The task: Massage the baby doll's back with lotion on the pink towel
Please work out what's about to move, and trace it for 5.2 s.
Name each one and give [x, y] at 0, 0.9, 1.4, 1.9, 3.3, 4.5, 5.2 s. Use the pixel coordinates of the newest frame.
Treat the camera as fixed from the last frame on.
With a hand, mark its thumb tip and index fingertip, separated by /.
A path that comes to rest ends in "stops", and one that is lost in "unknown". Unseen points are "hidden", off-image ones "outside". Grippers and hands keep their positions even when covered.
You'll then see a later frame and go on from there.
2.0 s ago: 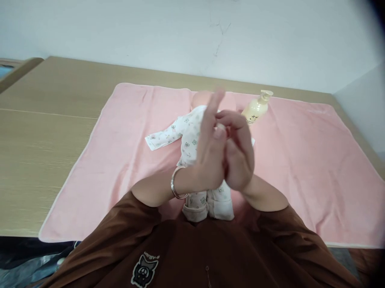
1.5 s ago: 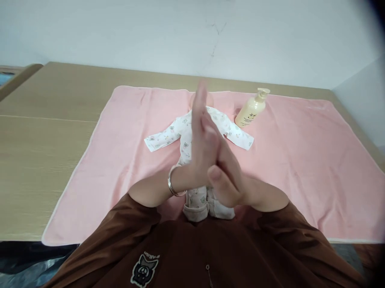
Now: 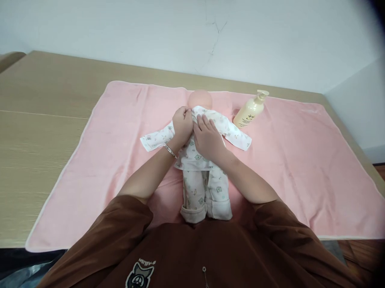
left hand: [187, 111]/[192, 113] [193, 119]/[198, 116] [198, 121]/[198, 118] [200, 124]/[198, 120] [196, 120]/[197, 117] [197, 122]/[199, 125] [203, 129]/[200, 121]
right hand: [196, 131]/[195, 119] [202, 124]/[205, 114] [205, 122]/[208, 117] [205, 121]/[208, 114] [203, 120]/[206, 112] [206, 126]/[204, 128] [211, 121]/[208, 121]

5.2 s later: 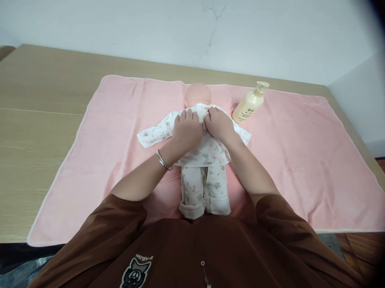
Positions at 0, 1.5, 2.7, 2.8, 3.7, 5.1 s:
left hand: [201, 124]/[198, 115] [201, 121]/[195, 110] [201, 121]/[196, 109] [199, 119]/[196, 109] [197, 115]/[194, 111] [182, 90]/[174, 85]
right hand: [209, 115]/[206, 116] [204, 113]/[207, 105] [205, 111]/[207, 106] [205, 113]/[207, 108] [202, 115]/[207, 106] [198, 120]/[197, 106]

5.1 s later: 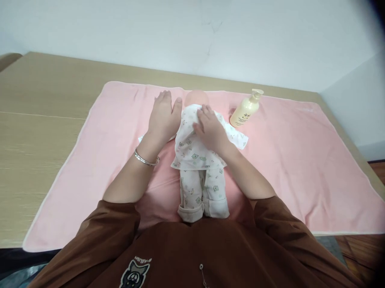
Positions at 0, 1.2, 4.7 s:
left hand: [181, 97]/[174, 92] [203, 89]/[202, 79] unknown
right hand: [197, 125]/[196, 112] [211, 115]/[199, 105] unknown

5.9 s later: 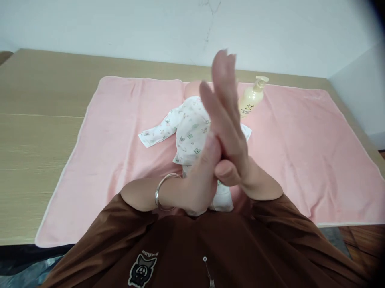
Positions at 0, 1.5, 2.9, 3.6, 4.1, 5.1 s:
left hand: [222, 136]/[254, 123] [185, 106]/[190, 103] [198, 115]/[194, 109] [194, 112]/[193, 111] [200, 117]/[197, 110] [198, 117]/[201, 116]
right hand: [175, 172]/[182, 93] [194, 128]/[185, 115] [204, 114]/[204, 110] [202, 118]/[201, 112] [203, 114]/[204, 104] [203, 112]/[202, 114]

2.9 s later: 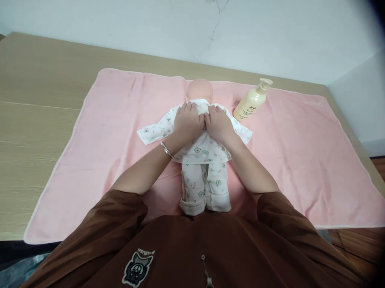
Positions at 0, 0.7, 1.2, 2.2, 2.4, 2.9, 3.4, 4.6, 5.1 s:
left hand: [200, 114]/[196, 107] [196, 111]/[195, 110] [202, 116]/[199, 109] [200, 117]/[203, 115] [200, 117]/[201, 118] [197, 111]/[193, 111] [195, 113]/[195, 114] [192, 114]/[193, 115] [198, 113]/[195, 107]

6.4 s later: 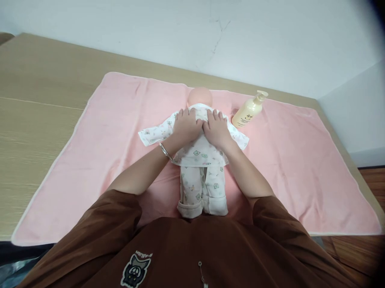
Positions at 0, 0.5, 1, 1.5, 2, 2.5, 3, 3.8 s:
left hand: [198, 119]/[197, 112] [198, 119]/[196, 113] [187, 114]/[192, 110] [173, 103]/[177, 84] [188, 101]/[187, 85] [190, 105]/[194, 91] [212, 94]/[222, 95] unknown
right hand: [204, 121]/[207, 110] [205, 122]/[208, 111] [214, 113]/[215, 103] [202, 121]/[196, 107] [199, 124]/[193, 111] [209, 114]/[204, 99] [287, 88]/[292, 65] [257, 87]/[247, 94]

